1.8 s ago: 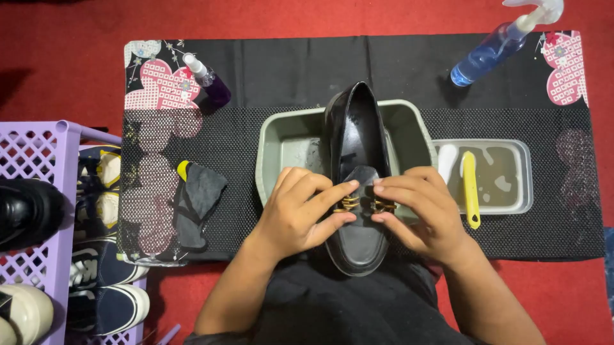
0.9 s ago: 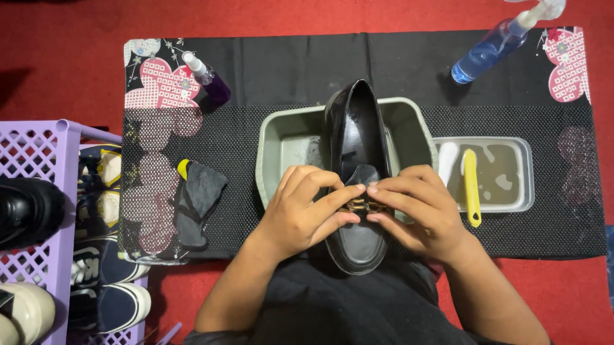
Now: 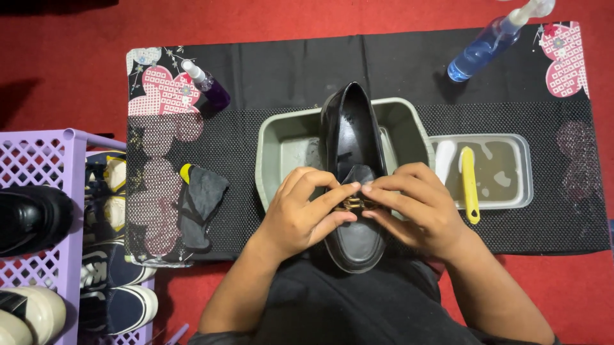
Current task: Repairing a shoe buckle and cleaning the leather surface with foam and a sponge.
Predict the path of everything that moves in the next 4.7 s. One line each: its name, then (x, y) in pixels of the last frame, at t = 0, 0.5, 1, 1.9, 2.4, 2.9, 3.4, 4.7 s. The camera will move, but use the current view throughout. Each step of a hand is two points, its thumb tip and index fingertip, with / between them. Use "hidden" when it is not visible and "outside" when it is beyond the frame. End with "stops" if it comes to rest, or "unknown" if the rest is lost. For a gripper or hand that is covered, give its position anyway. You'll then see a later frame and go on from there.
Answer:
left hand: (356, 214)/(355, 185) (356, 214)/(355, 187) (357, 213)/(359, 186) (356, 209)/(351, 192) (355, 208)/(350, 194) (352, 205)/(348, 194) (355, 208)/(348, 192) (350, 211)/(343, 194)
right hand: (367, 204)/(363, 191) (367, 206)/(362, 196) (366, 207)/(360, 197) (366, 207)/(369, 204) (365, 209)/(368, 202) (367, 204)/(363, 191) stops

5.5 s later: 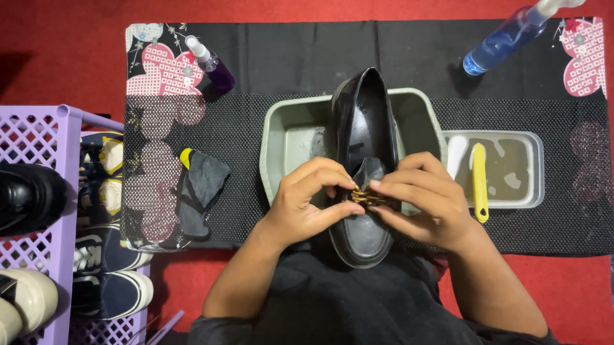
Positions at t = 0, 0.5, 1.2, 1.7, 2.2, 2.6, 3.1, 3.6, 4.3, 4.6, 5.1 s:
left hand: (364, 206)/(356, 186) (363, 203)/(364, 182) (365, 207)/(361, 196) (366, 201)/(360, 198) (363, 205)/(360, 197) (369, 205)/(361, 183) (366, 204)/(361, 178) (333, 190)/(346, 170) (330, 190)/(342, 168) (330, 192)/(338, 179) (341, 198)/(342, 182)
right hand: (374, 201)/(373, 186) (378, 206)/(381, 195) (372, 203)/(372, 189) (369, 198)/(370, 191) (372, 200)/(375, 183) (371, 197)/(375, 184) (374, 202)/(378, 180) (368, 200)/(374, 176) (369, 201)/(377, 176) stops

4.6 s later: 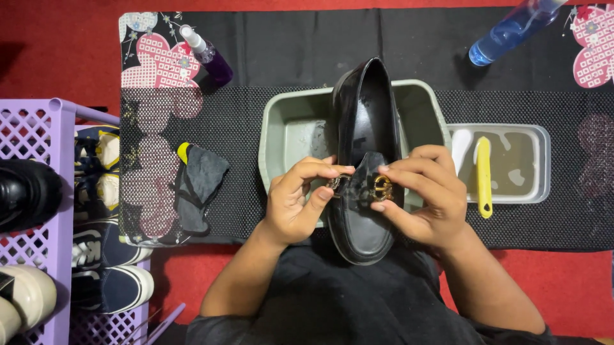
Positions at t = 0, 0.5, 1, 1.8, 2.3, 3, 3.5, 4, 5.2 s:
left hand: (331, 189)/(339, 176) (343, 196)/(343, 178) (387, 198)/(395, 193) (379, 200)/(378, 198) (374, 196)/(378, 197) (370, 187)/(368, 192) (371, 191)/(371, 187) (364, 190)/(364, 190) (367, 195)/(368, 187)
right hand: (372, 200)/(380, 172) (383, 204)/(383, 172) (395, 201)/(387, 169) (385, 202)/(383, 172) (375, 201)/(382, 171) (373, 203)/(386, 175) (376, 203)/(383, 173) stops

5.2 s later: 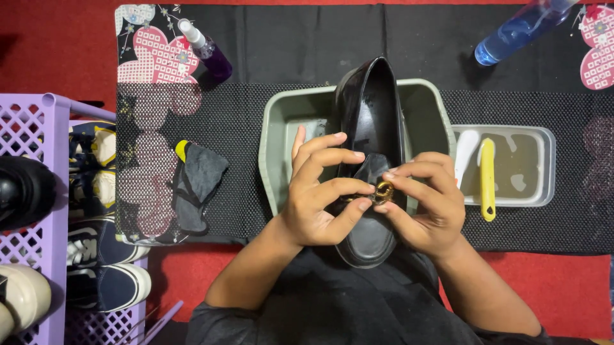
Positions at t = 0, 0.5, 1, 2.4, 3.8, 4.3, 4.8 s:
left hand: (369, 199)/(370, 191) (362, 196)/(360, 199) (359, 196)/(364, 191) (308, 184)/(318, 185) (282, 123)/(229, 68) (346, 188)/(345, 176) (312, 161)/(310, 169)

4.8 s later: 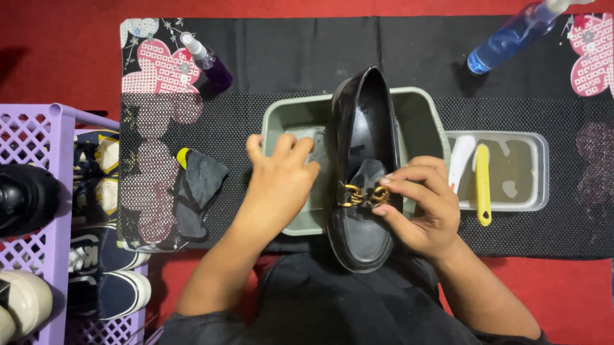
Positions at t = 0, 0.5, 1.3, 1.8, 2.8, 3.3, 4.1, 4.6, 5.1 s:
left hand: (310, 167)/(308, 174) (305, 158)/(309, 162) (245, 107)/(295, 41) (354, 192)/(363, 183) (358, 196)/(370, 186) (360, 196)/(373, 177) (342, 200)/(352, 206) (322, 194)/(328, 205) (337, 216)/(328, 202)

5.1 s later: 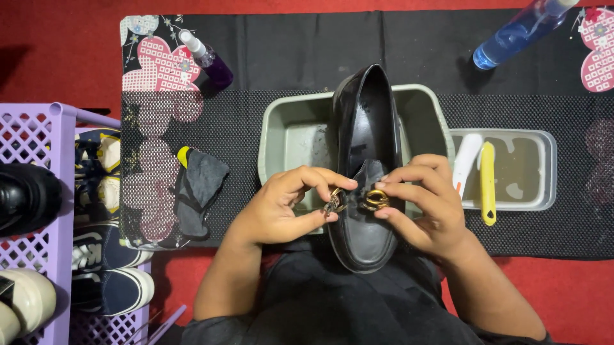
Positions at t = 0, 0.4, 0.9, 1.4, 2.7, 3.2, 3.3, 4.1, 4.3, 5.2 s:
left hand: (338, 217)/(329, 202) (348, 217)/(337, 208) (330, 200)/(324, 191) (323, 192)/(326, 196) (364, 204)/(367, 201) (360, 200)/(373, 203) (359, 198)/(372, 202) (371, 207)/(371, 201) (363, 206)/(368, 202) (365, 213)/(369, 205)
right hand: (375, 208)/(377, 186) (376, 210)/(377, 188) (378, 210)/(379, 190) (377, 210)/(378, 190) (377, 214)/(377, 190) (373, 208)/(376, 183) (373, 204)/(373, 187) (379, 222)/(384, 198) (374, 216)/(379, 196) (372, 215)/(377, 203)

